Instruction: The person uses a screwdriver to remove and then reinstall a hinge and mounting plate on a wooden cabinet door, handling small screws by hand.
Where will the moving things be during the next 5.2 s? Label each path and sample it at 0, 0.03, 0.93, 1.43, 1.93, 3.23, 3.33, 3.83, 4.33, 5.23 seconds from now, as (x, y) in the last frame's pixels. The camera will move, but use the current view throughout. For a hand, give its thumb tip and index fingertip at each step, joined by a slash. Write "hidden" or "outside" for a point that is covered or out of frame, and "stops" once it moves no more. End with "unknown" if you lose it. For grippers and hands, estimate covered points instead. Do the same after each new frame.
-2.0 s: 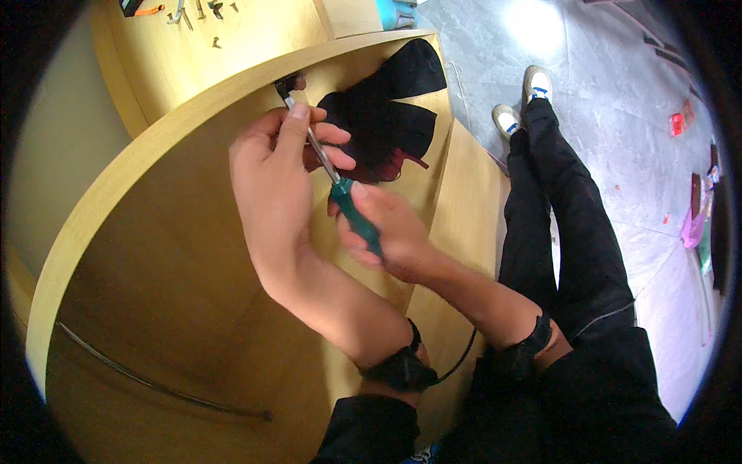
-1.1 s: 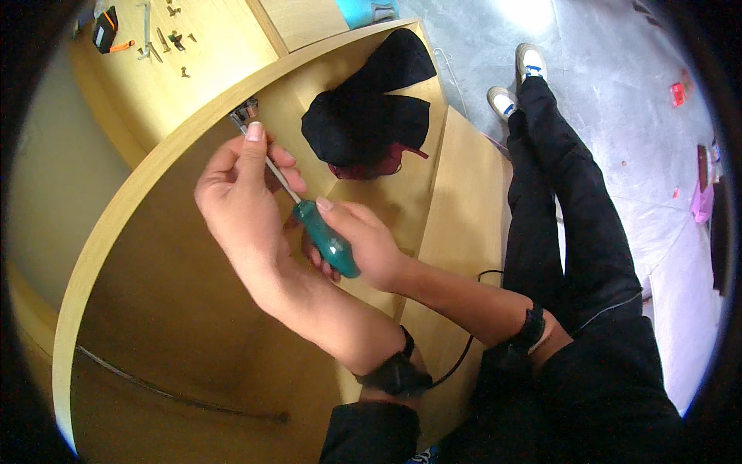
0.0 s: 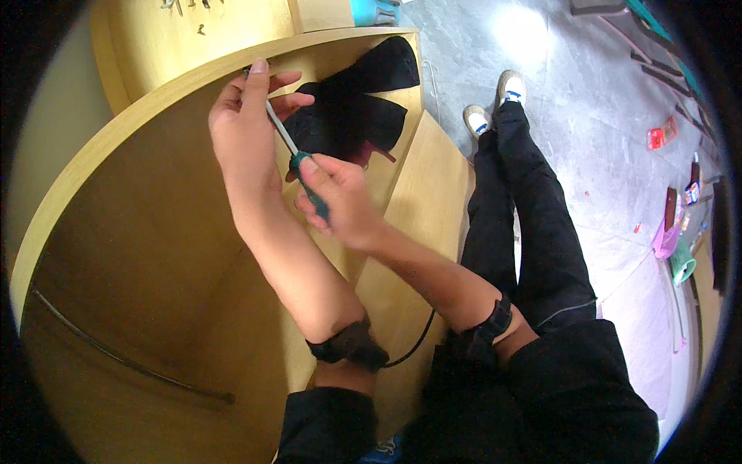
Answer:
green-handled screwdriver: (298, 159) (295, 155) (286, 56) (320, 96) (350, 131) (320, 121) (322, 120) (321, 120) (319, 117) (384, 159)
left hand: (257, 56)/(274, 66) (253, 59)/(275, 68) (288, 55)/(318, 77) (283, 50)/(317, 68) (314, 77)/(329, 68) (265, 66)/(253, 60) (267, 65)/(250, 62) (266, 66)/(250, 64) (266, 63)/(247, 62) (383, 203)/(366, 201)
right hand: (304, 154)/(293, 174) (308, 153)/(293, 181) (329, 109)/(285, 129) (350, 130)/(318, 134) (367, 141)/(353, 142) (330, 131)/(321, 130) (335, 128)/(324, 126) (331, 132)/(320, 128) (331, 131)/(320, 128) (393, 188)/(389, 178)

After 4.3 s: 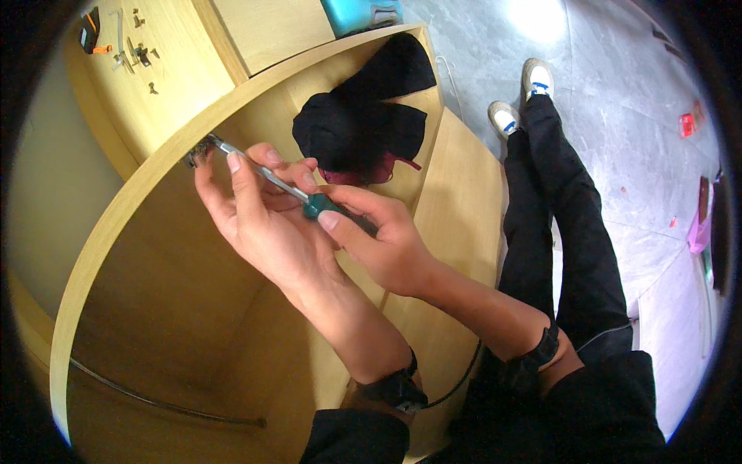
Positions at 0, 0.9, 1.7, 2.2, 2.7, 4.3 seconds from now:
green-handled screwdriver: (311, 203) (406, 190) (420, 179) (436, 198) (454, 249) (426, 217)
left hand: (229, 158)/(214, 147) (407, 246)/(389, 245) (427, 230)/(436, 233) (432, 247)/(418, 254) (451, 280)/(445, 280) (427, 222)/(405, 214)
right hand: (328, 218)/(317, 207) (418, 221)/(414, 208) (449, 199)/(448, 189) (458, 214)/(459, 206) (448, 269)/(452, 260) (425, 237)/(427, 233)

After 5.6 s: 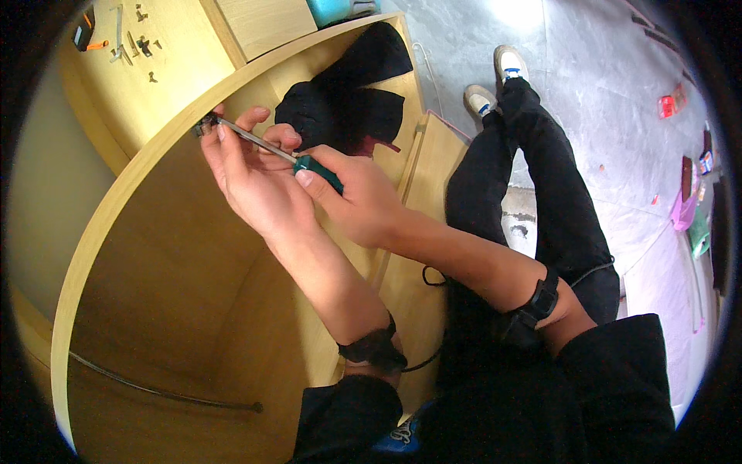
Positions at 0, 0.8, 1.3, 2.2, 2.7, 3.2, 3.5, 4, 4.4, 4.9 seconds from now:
green-handled screwdriver: (299, 164) (289, 172) (282, 185) (278, 187) (273, 186) (272, 198) (349, 188) (683, 159) hidden hidden
left hand: (220, 129)/(223, 111) (219, 138)/(216, 120) (217, 139)/(215, 119) (212, 140)/(212, 120) (210, 137)/(215, 118) (226, 124)/(233, 110) (249, 133)/(259, 114) (461, 157)/(471, 152) outside (210, 16)/(209, 34)
right hand: (306, 174)/(317, 174) (300, 183)/(312, 187) (292, 197)/(291, 203) (283, 204)/(282, 189) (283, 200)/(286, 196) (291, 175)/(280, 221) (358, 190)/(362, 201) (683, 156)/(680, 167) unknown

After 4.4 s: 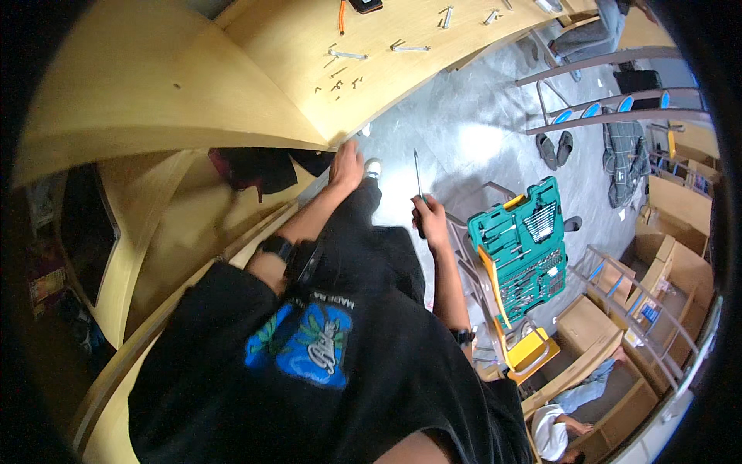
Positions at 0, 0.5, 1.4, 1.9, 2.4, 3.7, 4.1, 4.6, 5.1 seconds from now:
green-handled screwdriver: (421, 200) (460, 181) (428, 164) (402, 243) (405, 245) (419, 207) (400, 254) (359, 288) (339, 315)
small dark screw: hidden hidden hidden hidden hidden (356, 257) (336, 303) (302, 286) (288, 314)
left hand: (359, 151)/(355, 146) (341, 101)/(330, 101) (384, 195)/(400, 203) (373, 261)/(389, 263) (375, 255)/(377, 253) (354, 265)/(355, 244) (336, 309)/(338, 290) (302, 286)/(306, 278) (287, 318)/(288, 310)
right hand: (416, 199)/(413, 202) (453, 180)/(453, 187) (419, 182)/(409, 181) (391, 263)/(385, 258) (389, 260)/(383, 256) (427, 210)/(421, 221) (405, 256)/(407, 266) (358, 282)/(374, 295) (289, 254)/(282, 258)

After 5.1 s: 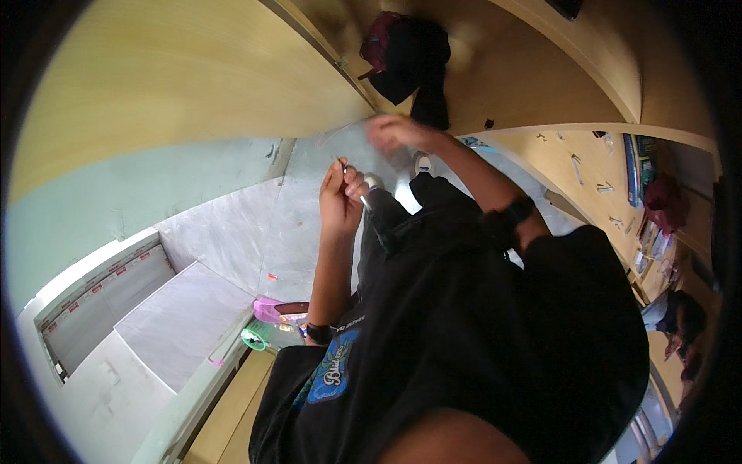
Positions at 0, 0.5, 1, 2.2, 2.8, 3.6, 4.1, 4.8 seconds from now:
green-handled screwdriver: (371, 213) (324, 232) (319, 219) (356, 133) (347, 124) (346, 110) (337, 114) (345, 117)
small dark screw: (340, 161) (298, 185) (305, 167) (340, 83) (337, 72) (338, 72) (327, 68) (330, 73)
left hand: (334, 163)/(344, 159) (295, 186)/(305, 184) (302, 168)/(311, 167) (335, 86)/(347, 86) (330, 73)/(341, 74) (334, 72)/(345, 68) (325, 75)/(339, 72) (332, 81)/(345, 83)
right hand: (381, 133)/(368, 127) (359, 77)/(352, 64) (363, 88)/(362, 80) (359, 147)/(364, 137) (350, 140)/(357, 127) (346, 121)/(354, 110) (345, 122)/(345, 116) (363, 126)/(349, 132)

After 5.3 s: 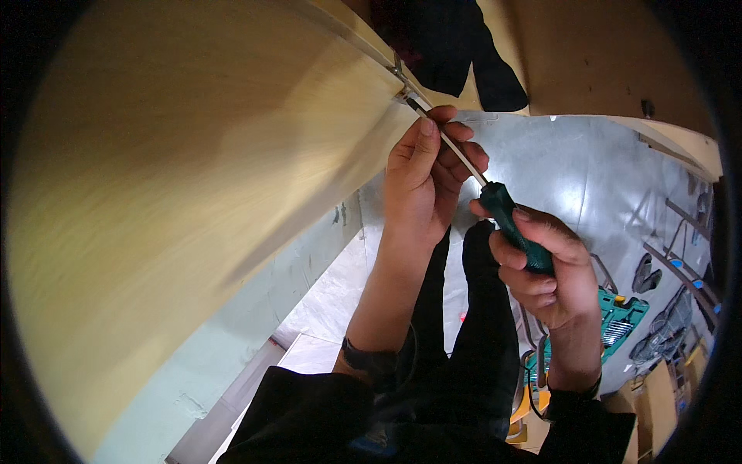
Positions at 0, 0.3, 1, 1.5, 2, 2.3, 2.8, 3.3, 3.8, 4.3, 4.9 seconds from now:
green-handled screwdriver: (488, 189) (491, 181) (479, 190) (475, 189) (466, 192) (462, 203) (465, 194) (458, 199) (452, 198) (451, 198) (447, 194)
left hand: (418, 120)/(445, 109) (422, 114)/(450, 109) (409, 123)/(439, 117) (418, 120)/(449, 120) (421, 132)/(461, 146) (428, 159)/(468, 175) (438, 168)/(476, 179) (433, 169)/(467, 166) (432, 163)/(462, 161) (430, 168)/(453, 162) (426, 168)/(455, 166)
right hand: (512, 223)/(483, 210) (515, 221)/(524, 181) (498, 222)/(499, 184) (492, 219)/(510, 180) (478, 232)/(477, 216) (477, 235)/(463, 226) (493, 226)/(459, 218) (486, 218)/(453, 215) (475, 227)/(458, 212) (460, 234)/(470, 210) (456, 234)/(447, 226)

